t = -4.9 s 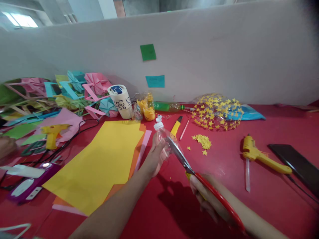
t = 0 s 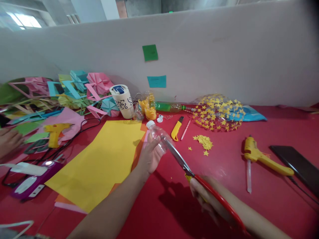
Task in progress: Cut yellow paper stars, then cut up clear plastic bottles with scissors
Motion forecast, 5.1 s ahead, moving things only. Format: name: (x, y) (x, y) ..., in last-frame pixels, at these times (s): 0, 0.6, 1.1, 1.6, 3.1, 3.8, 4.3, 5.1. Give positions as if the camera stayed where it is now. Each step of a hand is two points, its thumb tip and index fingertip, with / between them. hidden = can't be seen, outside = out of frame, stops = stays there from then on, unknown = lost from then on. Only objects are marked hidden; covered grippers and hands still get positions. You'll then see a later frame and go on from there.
clear plastic bottle top with white cap: (159, 137) (160, 137) (163, 139) (163, 139) (168, 143) (167, 142) (156, 136) (157, 137)
left hand: (161, 136)/(159, 128) (159, 135)/(158, 128) (162, 136)/(165, 133) (163, 137)/(165, 131) (170, 143)/(165, 131) (170, 144)/(166, 133) (153, 132)/(155, 130) (154, 132)/(157, 132)
right hand: (189, 177)/(194, 197) (182, 178)/(198, 194) (186, 173)/(197, 194) (187, 174)/(197, 193) (189, 171)/(197, 193) (188, 172)/(197, 191) (191, 184)/(206, 193) (186, 184)/(199, 198)

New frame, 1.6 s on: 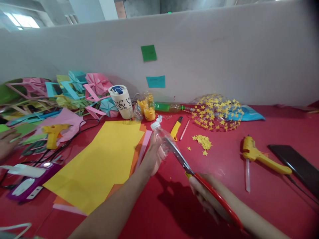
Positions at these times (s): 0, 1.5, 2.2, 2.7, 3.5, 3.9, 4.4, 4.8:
clear plastic bottle top with white cap: (161, 139) (167, 143) (166, 142) (155, 136) (156, 137) stops
left hand: (162, 137)/(163, 131) (169, 143)/(164, 131) (169, 144)/(165, 133) (151, 132)/(154, 130) (153, 133)/(156, 132) (156, 135)/(159, 134) stops
right hand: (185, 173)/(196, 193) (188, 171)/(196, 192) (187, 172)/(196, 191) (190, 184)/(205, 193) (185, 184)/(198, 198) (185, 183)/(197, 199) (181, 179)/(196, 197) (185, 177)/(194, 197)

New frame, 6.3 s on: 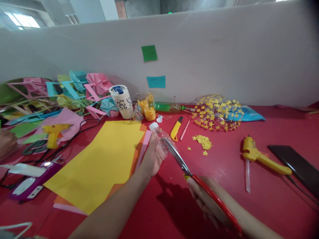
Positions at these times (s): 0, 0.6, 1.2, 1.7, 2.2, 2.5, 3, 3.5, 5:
clear plastic bottle top with white cap: (161, 139) (163, 140) (166, 142) (165, 142) (168, 144) (168, 144) (155, 136) (156, 138) (158, 140)
scissors with red and yellow handles: (190, 175) (191, 173) (194, 172) (194, 172) (194, 171) (194, 170) (196, 172) (194, 176) (192, 177)
left hand: (159, 135)/(163, 134) (163, 137)/(163, 131) (168, 142)/(165, 132) (168, 142)/(165, 132) (172, 145)/(168, 134) (172, 144)/(169, 135) (152, 132)/(155, 131) (155, 134)/(157, 132) (159, 136)/(159, 133)
right hand: (183, 175)/(196, 196) (184, 173)/(197, 194) (187, 171)/(198, 193) (187, 173)/(196, 192) (186, 172)/(200, 192) (186, 171)/(196, 190) (190, 184)/(205, 192) (188, 187)/(204, 194) (187, 185)/(199, 198)

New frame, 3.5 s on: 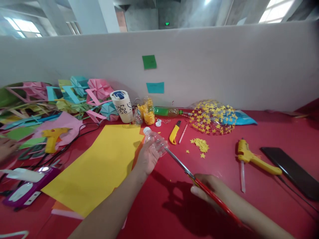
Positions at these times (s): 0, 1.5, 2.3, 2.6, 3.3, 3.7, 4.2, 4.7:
clear plastic bottle top with white cap: (156, 141) (158, 143) (158, 142) (160, 142) (160, 142) (163, 144) stops
left hand: (155, 137)/(156, 135) (159, 139)/(159, 136) (158, 139)/(158, 136) (163, 141)/(159, 133) (160, 139)/(161, 135) (161, 138)/(164, 138) (160, 138)/(164, 137) (163, 141)/(164, 135)
right hand: (188, 187)/(202, 195) (186, 185)/(197, 198) (184, 185)/(199, 199) (185, 183)/(196, 200) (183, 182)/(196, 198) (183, 179)/(195, 198) stops

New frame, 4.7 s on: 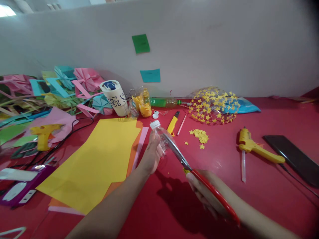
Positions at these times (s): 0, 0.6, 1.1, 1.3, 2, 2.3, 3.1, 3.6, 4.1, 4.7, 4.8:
clear plastic bottle top with white cap: (160, 138) (164, 140) (164, 140) (163, 139) (152, 136) (154, 137) stops
left hand: (159, 134)/(160, 128) (165, 138)/(166, 133) (165, 138)/(166, 132) (163, 135)/(164, 130) (147, 129)/(151, 129) (150, 130)/(154, 130) (151, 131)/(155, 130) (152, 131)/(155, 130) (152, 131)/(154, 128) (155, 133)/(155, 129) (156, 133)/(156, 129)
right hand: (182, 172)/(196, 190) (185, 169)/(196, 189) (183, 168)/(195, 187) (184, 169)/(193, 187) (187, 186)/(202, 191) (186, 184)/(199, 193) (185, 179)/(197, 193) (185, 174)/(196, 192) (182, 178)/(196, 193) stops

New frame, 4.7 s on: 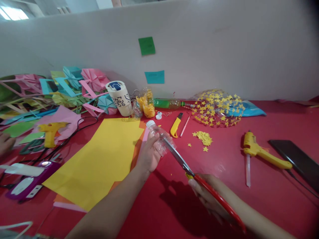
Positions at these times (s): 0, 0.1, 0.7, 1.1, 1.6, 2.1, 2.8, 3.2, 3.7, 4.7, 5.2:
clear plastic bottle top with white cap: (160, 137) (160, 137) (161, 138) (162, 139) (162, 138) (165, 140) (168, 142) (167, 142) (157, 136) (156, 136) (160, 139)
left hand: (159, 133)/(159, 129) (160, 134)/(160, 129) (162, 134)/(162, 131) (159, 130)/(165, 131) (159, 130)/(164, 132) (160, 132)/(167, 132) (166, 136)/(171, 135) (166, 135)/(170, 134) (148, 127)/(155, 128) (151, 129)/(155, 129) (154, 130)/(158, 130)
right hand: (182, 180)/(200, 194) (183, 178)/(200, 194) (183, 176)/(200, 195) (187, 175)/(197, 195) (185, 174)/(199, 193) (185, 174)/(199, 193) (187, 170)/(198, 192) (187, 171)/(198, 190) (191, 183)/(205, 192) (188, 185)/(203, 195) (187, 185)/(204, 195)

